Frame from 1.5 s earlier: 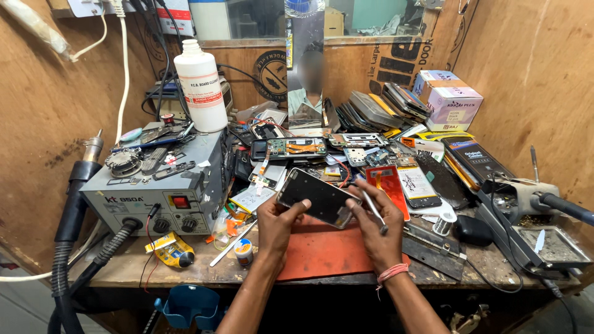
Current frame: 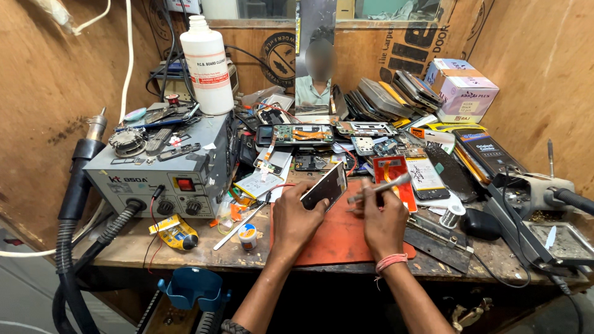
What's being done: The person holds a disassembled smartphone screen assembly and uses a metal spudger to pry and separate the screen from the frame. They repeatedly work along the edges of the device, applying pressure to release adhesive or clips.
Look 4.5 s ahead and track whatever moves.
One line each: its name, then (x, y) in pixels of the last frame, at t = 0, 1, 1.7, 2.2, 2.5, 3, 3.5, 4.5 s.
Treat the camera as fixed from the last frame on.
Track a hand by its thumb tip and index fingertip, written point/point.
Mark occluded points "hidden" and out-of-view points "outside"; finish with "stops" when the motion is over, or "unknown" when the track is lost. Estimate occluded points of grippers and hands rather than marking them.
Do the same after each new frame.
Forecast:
metal spudger: (381, 187) (360, 193) (362, 193) (373, 185) (348, 200) (367, 188) (377, 184) (370, 183)
right hand: (366, 183)/(359, 192) (343, 196)/(345, 194) (341, 197)/(340, 207) (352, 187)/(352, 198) (327, 204)/(328, 211) (346, 186)/(344, 187) (356, 179)/(356, 180) (350, 182)/(346, 186)

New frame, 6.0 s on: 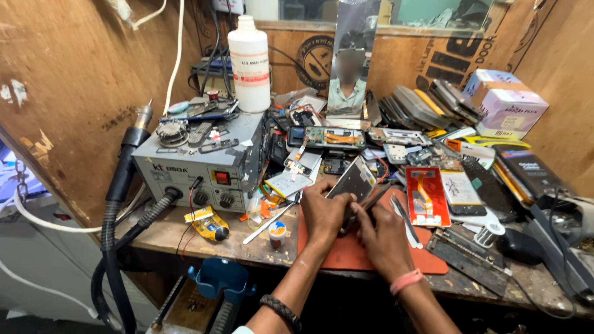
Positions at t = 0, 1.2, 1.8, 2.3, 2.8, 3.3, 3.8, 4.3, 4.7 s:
smartphone screen assembly: (352, 187) (351, 191) (353, 191) (354, 190) (353, 191) (357, 197) (357, 199) (349, 186) (339, 172)
metal spudger: (369, 201) (373, 209) (371, 213) (370, 214) (375, 207) (409, 181) (410, 185) (379, 217) (397, 203)
left hand: (349, 194)/(345, 192) (350, 197)/(346, 193) (351, 195)/(346, 189) (351, 195)/(346, 191) (348, 197)/(345, 193) (353, 202)/(347, 196) (354, 202)/(350, 199) (346, 192)/(341, 190) (335, 176)/(329, 176)
right hand: (355, 208)/(357, 215) (355, 216)/(356, 225) (353, 219)/(353, 224) (351, 222)/(350, 225) (355, 212)/(356, 221) (391, 183)/(391, 192) (387, 189)/(388, 196) (360, 213)/(347, 221) (376, 200)/(366, 209)

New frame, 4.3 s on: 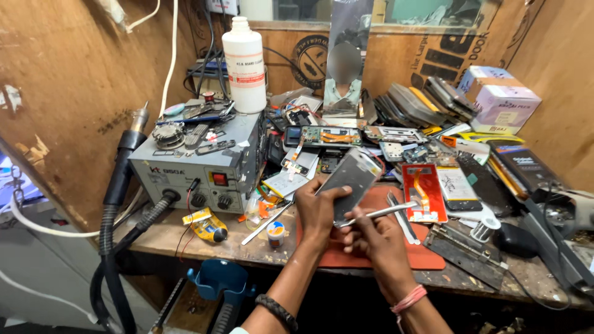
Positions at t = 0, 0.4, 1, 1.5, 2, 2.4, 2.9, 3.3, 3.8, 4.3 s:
smartphone screen assembly: (348, 182) (338, 168) (320, 171) (323, 178) (318, 179) (321, 178) (323, 180) (324, 180) (323, 179) (319, 178)
metal spudger: (379, 213) (397, 199) (399, 202) (388, 203) (375, 207) (377, 207) (387, 205) (382, 208) stops
left hand: (345, 189)/(340, 186) (334, 173)/(328, 172) (341, 182)/(334, 178) (336, 185)/(345, 172) (334, 185)/(342, 171) (337, 187)/(346, 174) (336, 186)/(346, 172) (337, 188)/(348, 174) (337, 187)/(348, 173) (335, 186)/(343, 172)
right hand: (359, 209)/(347, 218) (376, 196)/(366, 205) (377, 197)/(369, 196) (366, 201)/(363, 198) (354, 211)/(349, 211) (357, 210)/(354, 211) (367, 202)/(363, 199) (362, 205)/(362, 198) (363, 207)/(360, 200) (356, 212)/(354, 204)

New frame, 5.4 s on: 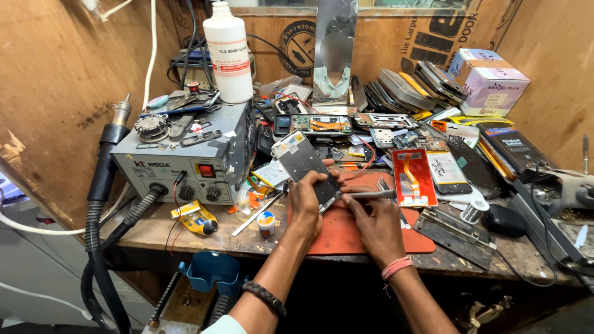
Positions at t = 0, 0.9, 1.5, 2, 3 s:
metal spudger: (366, 195) (370, 194) (379, 193) (388, 196) (403, 187)
left hand: (322, 177)/(331, 162) (320, 176)/(330, 161) (323, 177)/(334, 161) (322, 177)/(334, 159) (326, 165)/(341, 160)
right hand: (347, 199)/(345, 192) (345, 198)/(339, 192) (357, 191)/(355, 182) (361, 191)/(360, 182) (381, 184)/(371, 191)

